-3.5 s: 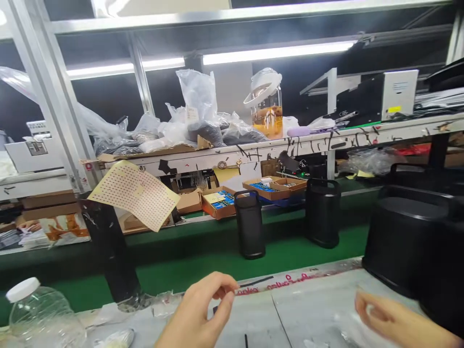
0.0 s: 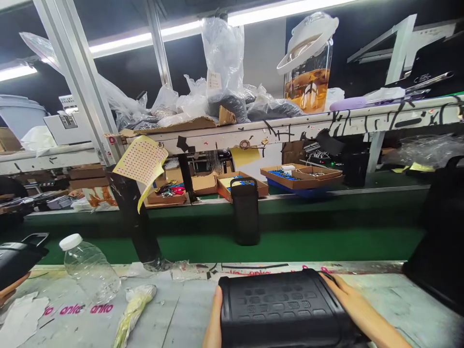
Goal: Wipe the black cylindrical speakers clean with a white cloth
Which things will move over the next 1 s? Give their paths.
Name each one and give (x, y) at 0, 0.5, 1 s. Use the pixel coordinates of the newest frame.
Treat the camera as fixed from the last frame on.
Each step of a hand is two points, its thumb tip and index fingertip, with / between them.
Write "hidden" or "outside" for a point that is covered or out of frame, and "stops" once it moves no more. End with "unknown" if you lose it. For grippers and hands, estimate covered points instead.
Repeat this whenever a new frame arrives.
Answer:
white cloth: (392, 344) (392, 344) (270, 316)

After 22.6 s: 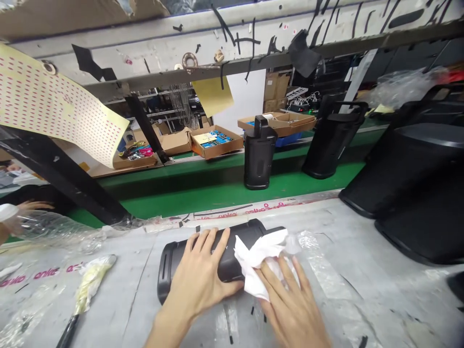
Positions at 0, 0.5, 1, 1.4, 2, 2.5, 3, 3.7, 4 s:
white cloth: (261, 258) (259, 246) (319, 273) (292, 227) (294, 232) (293, 233) (301, 242) (360, 347) (264, 286)
left hand: (234, 274)/(228, 228) (236, 275)/(227, 227) (237, 278)/(235, 231) (232, 269)/(252, 257) (242, 276)/(256, 267) (239, 277)/(255, 270) (261, 286)/(248, 237) (243, 272)/(228, 231) (239, 279)/(219, 231)
right hand: (260, 278)/(245, 258) (259, 267)/(251, 244) (343, 262)/(324, 251) (295, 229)/(282, 234) (295, 244)/(282, 245) (294, 245)/(284, 240) (322, 229)/(294, 223) (317, 298)/(302, 296) (260, 264)/(261, 230)

